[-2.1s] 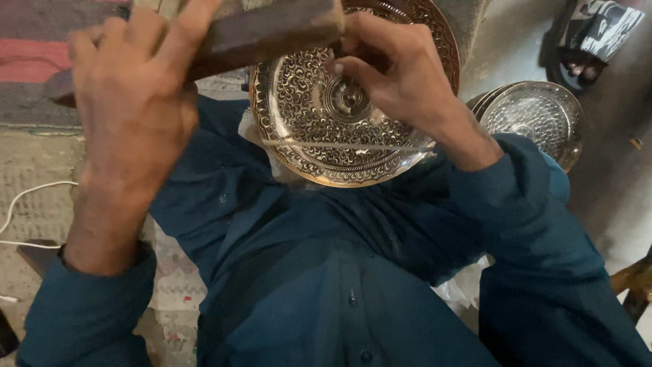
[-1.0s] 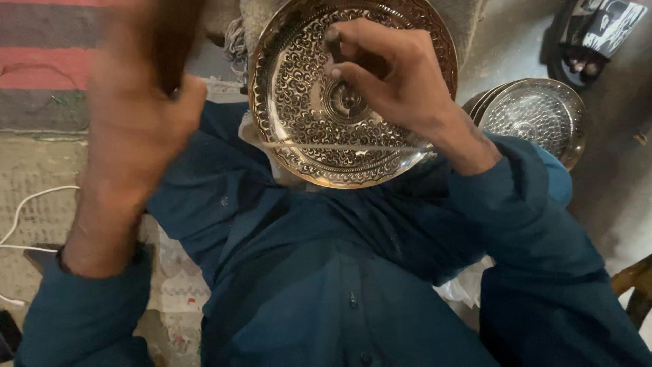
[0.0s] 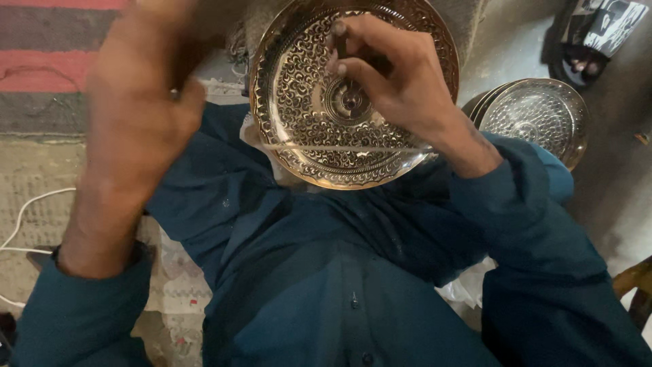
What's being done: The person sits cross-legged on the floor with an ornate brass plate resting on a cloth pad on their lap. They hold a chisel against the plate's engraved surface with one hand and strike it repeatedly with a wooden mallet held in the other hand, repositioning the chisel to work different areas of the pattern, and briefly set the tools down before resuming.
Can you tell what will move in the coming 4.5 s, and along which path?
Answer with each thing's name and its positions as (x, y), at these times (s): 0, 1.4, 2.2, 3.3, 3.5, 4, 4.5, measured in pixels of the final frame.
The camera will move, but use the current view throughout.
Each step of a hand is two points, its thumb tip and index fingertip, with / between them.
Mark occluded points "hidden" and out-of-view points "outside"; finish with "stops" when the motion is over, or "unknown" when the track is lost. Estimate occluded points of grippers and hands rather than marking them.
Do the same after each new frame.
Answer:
wooden mallet stick: (192, 41) (179, 32) (211, 28) (180, 13) (203, 24) (190, 3) (170, 40)
small metal chisel: (340, 46) (343, 43) (347, 45) (346, 46) (349, 41) (348, 46) (394, 8)
left hand: (174, 68)/(195, 11) (187, 72)/outside (178, 52)/outside (173, 39)/outside (179, 60)/outside (170, 36)/outside (184, 86)/(156, 31)
right hand: (342, 63)/(338, 44) (339, 64)/(339, 36) (342, 66)/(342, 36) (340, 67)/(348, 40) (347, 61)/(350, 33) (343, 66)/(348, 34) (378, 18)/outside

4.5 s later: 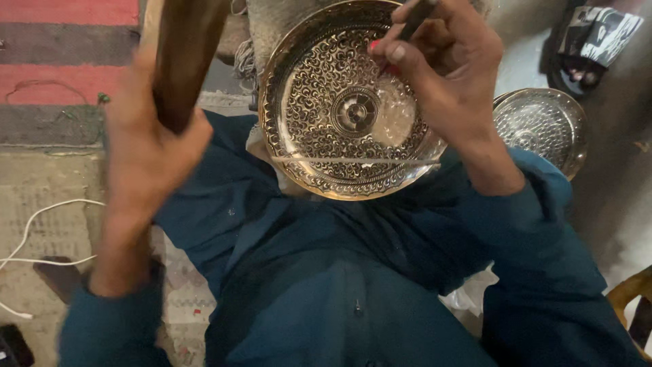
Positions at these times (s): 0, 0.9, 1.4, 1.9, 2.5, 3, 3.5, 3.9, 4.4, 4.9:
wooden mallet stick: (185, 63) (215, 120) (215, 101) (216, 92) (220, 98) (227, 101) (206, 101) (198, 174) (211, 204) (211, 204)
small metal chisel: (405, 33) (332, 72) (333, 76) (333, 78) (335, 67) (336, 81) (336, 72) (400, 107) (494, 158) (436, 155)
ornate engraved brass plate: (358, 102) (358, 102) (358, 102) (358, 102) (358, 102) (358, 102) (358, 102) (358, 102) (358, 102) (341, 112)
left hand: (197, 107)/(173, 55) (223, 152)/(195, 105) (205, 121)/(206, 63) (208, 116)/(214, 64) (222, 130)/(196, 76) (201, 122)/(205, 64) (186, 125)/(188, 63) (205, 202)/(190, 162) (222, 103)/(214, 74) (243, 96)/(242, 63)
right hand: (389, 42)/(396, 16) (333, 88)/(328, 66) (337, 93)/(333, 68) (332, 100)/(335, 79) (338, 90)/(338, 66) (334, 98)/(335, 75) (336, 91)/(334, 69) (391, 281)/(384, 269) (494, 151)/(507, 149) (423, 148)/(420, 146)

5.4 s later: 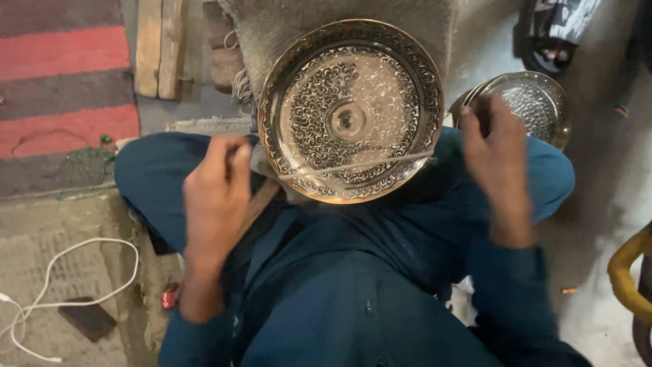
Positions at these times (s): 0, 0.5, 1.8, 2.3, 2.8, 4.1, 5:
wooden mallet stick: (253, 212) (230, 223) (241, 195) (255, 178) (269, 160) (253, 154) (252, 143)
small metal chisel: (483, 117) (397, 57) (326, 90) (328, 91) stops
left hand: (244, 151)/(240, 145) (236, 222)/(223, 214) (271, 204)/(243, 184) (267, 192)/(233, 160) (258, 179)/(238, 135) (261, 167)/(223, 131) (236, 170)/(226, 114)
right hand: (466, 110)/(472, 112) (394, 62)/(389, 35) (335, 105)/(320, 82) (337, 107)/(324, 84) (339, 110)/(328, 94) (334, 107)/(330, 86) (338, 108)/(332, 90)

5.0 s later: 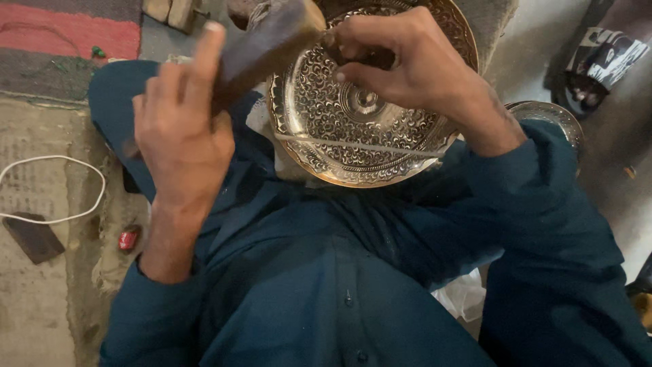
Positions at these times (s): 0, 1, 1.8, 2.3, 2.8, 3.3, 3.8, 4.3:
wooden mallet stick: (228, 80) (229, 73) (188, 68) (198, 56) (189, 58) (191, 49) (188, 49) (231, 43)
small metal chisel: (335, 54) (337, 52) (341, 48) stops
left hand: (210, 113)/(211, 42) (212, 105)/(225, 37) (215, 100)/(160, 25) (210, 96)/(225, 24) (205, 94)/(185, 18) (206, 83)/(195, 4) (213, 80)/outside (202, 83)/(213, 16)
right hand: (339, 75)/(338, 51) (343, 72)/(343, 49) (343, 66)/(338, 31) (345, 69)/(343, 39) stops

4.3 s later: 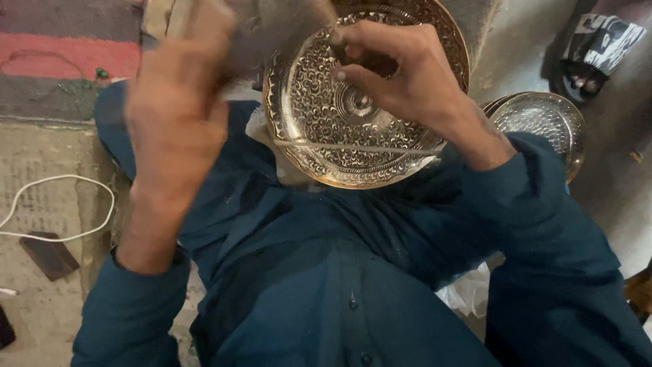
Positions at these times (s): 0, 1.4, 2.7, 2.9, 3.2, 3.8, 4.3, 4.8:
wooden mallet stick: (229, 55) (186, 48) (230, 45) (193, 43) (223, 61) (217, 85) (206, 67) (216, 65)
left hand: (204, 95)/(211, 31) (204, 87)/(187, 9) (208, 86)/(221, 11) (200, 63)/outside (200, 74)/(233, 8) (238, 122)/(198, 51) (215, 102)/(189, 30) (188, 86)/(212, 6)

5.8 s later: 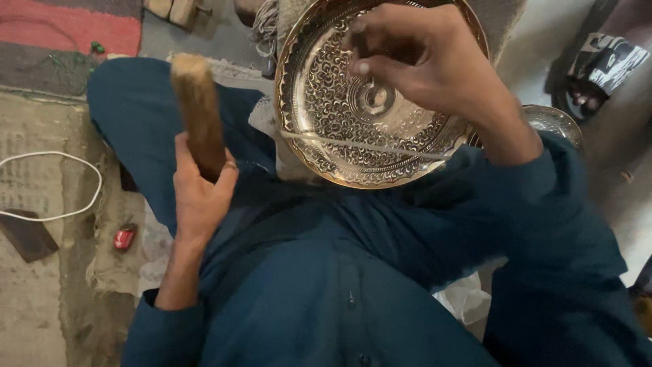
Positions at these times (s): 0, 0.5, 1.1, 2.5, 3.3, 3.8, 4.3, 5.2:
wooden mallet stick: (204, 141) (225, 122) (250, 99) (225, 80) (239, 81) (225, 64) (233, 72) (223, 59)
small metal chisel: (362, 45) (349, 53) (350, 58) (348, 46) (348, 57) (349, 56) (353, 47) (350, 53)
left hand: (231, 157)/(208, 130) (244, 147)/(217, 107) (228, 122)/(227, 62) (228, 110)/(206, 49) (217, 110)/(216, 46) (212, 100)/(206, 27) (234, 106)/(218, 36) (199, 94)/(207, 13)
right hand: (360, 68)/(358, 40) (352, 75)/(349, 45) (351, 78)/(354, 59) (353, 66)/(350, 32) (350, 79)/(357, 64) (353, 74)/(356, 53) (355, 70)/(359, 47) (350, 74)/(350, 50)

